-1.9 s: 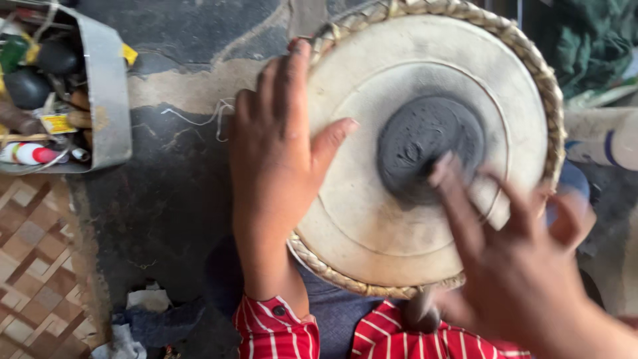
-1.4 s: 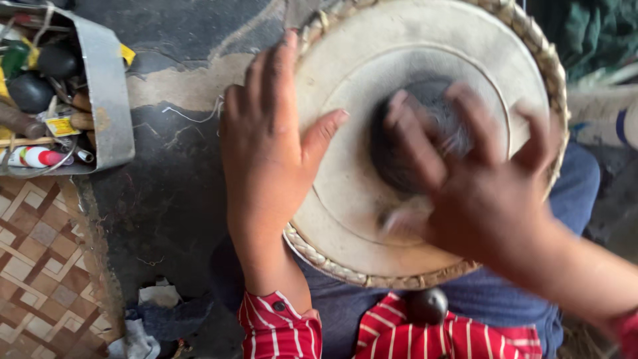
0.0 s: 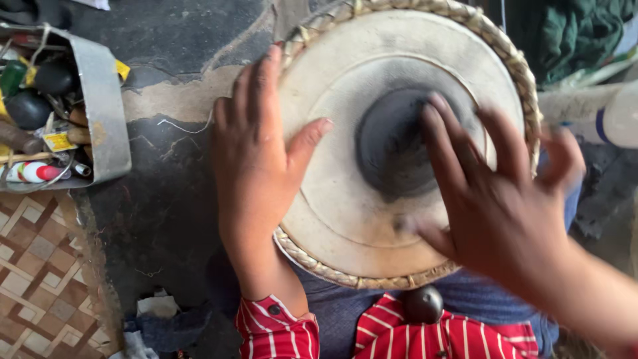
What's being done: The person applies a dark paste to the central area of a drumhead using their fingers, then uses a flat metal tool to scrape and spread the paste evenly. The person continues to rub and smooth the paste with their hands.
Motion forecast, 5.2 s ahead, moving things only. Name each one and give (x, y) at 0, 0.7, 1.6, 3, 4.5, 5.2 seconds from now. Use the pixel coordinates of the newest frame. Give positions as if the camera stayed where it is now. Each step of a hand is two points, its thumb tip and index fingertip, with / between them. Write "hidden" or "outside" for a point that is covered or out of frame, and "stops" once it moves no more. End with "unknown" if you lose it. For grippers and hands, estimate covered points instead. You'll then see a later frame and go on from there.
tabla drum with cream head and braided rim: (402, 142) (403, 140) (403, 141) (399, 129) stops
left hand: (330, 121)/(269, 46) (333, 121)/(268, 48) (322, 124)/(263, 53) (316, 108)/(250, 70) (310, 102)/(267, 56) (312, 101)/(269, 58)
right hand: (393, 229)/(430, 125) (382, 259)/(425, 141) (365, 233)/(410, 121) (448, 207)/(436, 120) (368, 217)/(401, 111) (379, 201)/(408, 102)

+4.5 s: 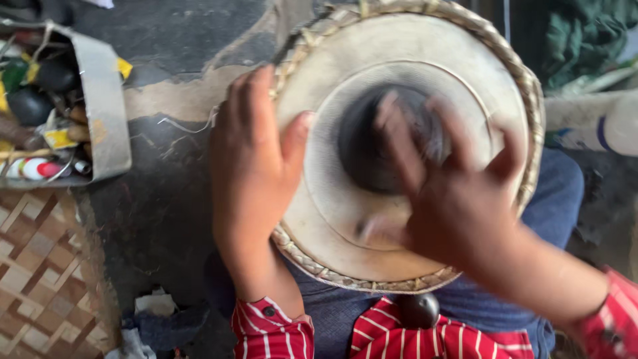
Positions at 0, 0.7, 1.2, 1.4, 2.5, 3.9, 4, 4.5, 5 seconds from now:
tabla drum with cream head and braided rim: (402, 146) (403, 145) (405, 144) (403, 144) (409, 144) (400, 151) (402, 151) (384, 126) (379, 111)
left hand: (309, 112)/(267, 65) (311, 112)/(268, 67) (311, 112)/(268, 67) (311, 113)/(268, 68) (297, 104)/(270, 68) (287, 108)/(264, 69) (288, 106)/(264, 67) (242, 117)/(222, 153) (256, 80)/(215, 53)
right hand: (364, 230)/(402, 125) (376, 214)/(409, 116) (356, 287)/(394, 157) (363, 229)/(399, 125) (375, 240)/(400, 137) (391, 252)/(436, 149) (426, 331)/(446, 204) (484, 169)/(539, 96) (522, 127)/(566, 43)

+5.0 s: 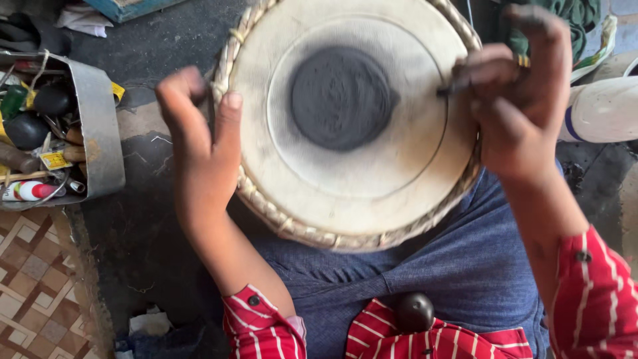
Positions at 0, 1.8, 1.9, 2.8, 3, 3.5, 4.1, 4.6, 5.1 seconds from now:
tabla drum with cream head and braided rim: (351, 110) hidden (309, 130) (378, 122) (372, 119) (371, 118) (371, 118) (378, 120) (377, 123)
right hand: (488, 116)/(514, 35) (556, 206)/(563, 186) (576, 204)/(579, 188) (382, 247)/(374, 155) (356, 259)/(342, 158) (354, 284)/(350, 165) (360, 296)/(362, 168) (358, 254)/(379, 138) (346, 292)/(355, 171)

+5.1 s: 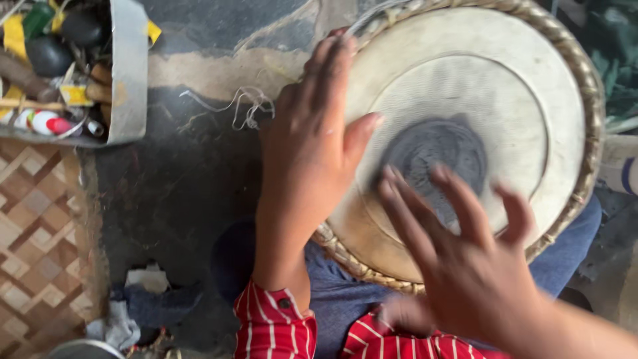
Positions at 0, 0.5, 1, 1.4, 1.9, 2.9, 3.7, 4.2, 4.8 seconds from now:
tabla drum with cream head and braided rim: (457, 146) (457, 147) (453, 145) (449, 151) (447, 151) (447, 152) (440, 154) stops
left hand: (380, 111)/(341, 39) (374, 113)/(338, 38) (368, 115)/(335, 46) (362, 118)/(336, 41) (364, 116)/(333, 40) (362, 122)/(332, 43) (351, 124)/(325, 47) (348, 115)/(326, 43) (335, 107)/(326, 42)
right hand: (379, 309)/(410, 186) (397, 264)/(448, 162) (372, 286)/(424, 174) (375, 259)/(427, 159) (391, 276)/(432, 177) (383, 255)/(446, 163) (370, 299)/(433, 185) (351, 285)/(400, 181) (365, 260)/(442, 168)

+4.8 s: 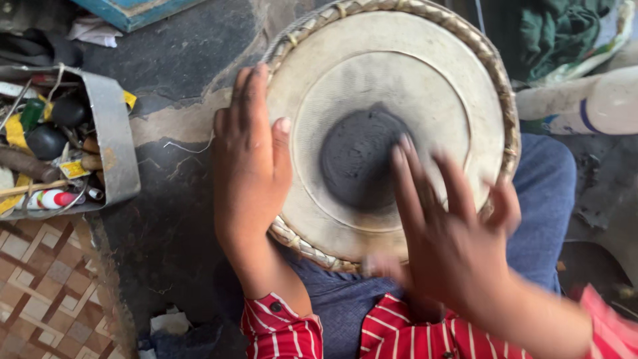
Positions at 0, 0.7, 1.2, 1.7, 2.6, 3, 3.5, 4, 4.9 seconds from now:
tabla drum with cream head and braided rim: (384, 135) (383, 136) (383, 132) (370, 132) (376, 140) stops
left hand: (283, 119)/(257, 66) (282, 119)/(258, 68) (267, 129)/(252, 84) (290, 111)/(225, 65) (293, 123)/(235, 80) (292, 123)/(236, 80) (294, 120)/(239, 76) (293, 120)/(239, 76) (291, 119)/(237, 80)
right hand: (345, 252)/(393, 149) (358, 231)/(388, 137) (416, 233)/(453, 175) (426, 257)/(402, 161) (375, 310)/(394, 174) (362, 307)/(376, 179) (372, 242)/(406, 141) (358, 310)/(371, 189) (376, 238)/(419, 132)

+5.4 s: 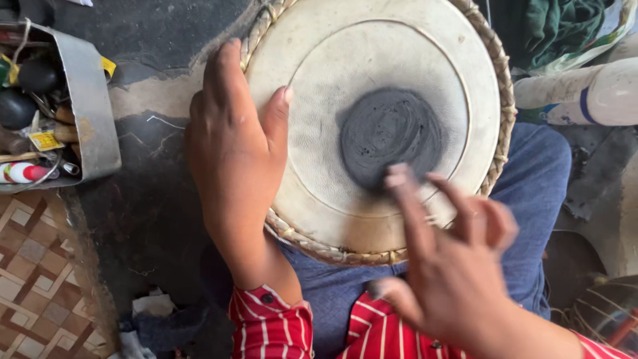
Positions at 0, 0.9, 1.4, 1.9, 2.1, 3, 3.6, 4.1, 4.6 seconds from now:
left hand: (284, 91)/(230, 43) (274, 92)/(224, 50) (269, 88)/(222, 49) (274, 89)/(224, 41) (271, 87)/(222, 43) (276, 87)/(224, 39) (277, 88)/(228, 40) (283, 84)/(228, 42) (288, 82)/(238, 54)
right hand: (369, 267)/(400, 162) (340, 296)/(386, 174) (345, 304)/(398, 173) (354, 251)/(392, 154) (361, 284)/(407, 173) (369, 291)/(402, 160) (414, 254)/(428, 138) (403, 308)/(402, 189) (394, 269)/(412, 155)

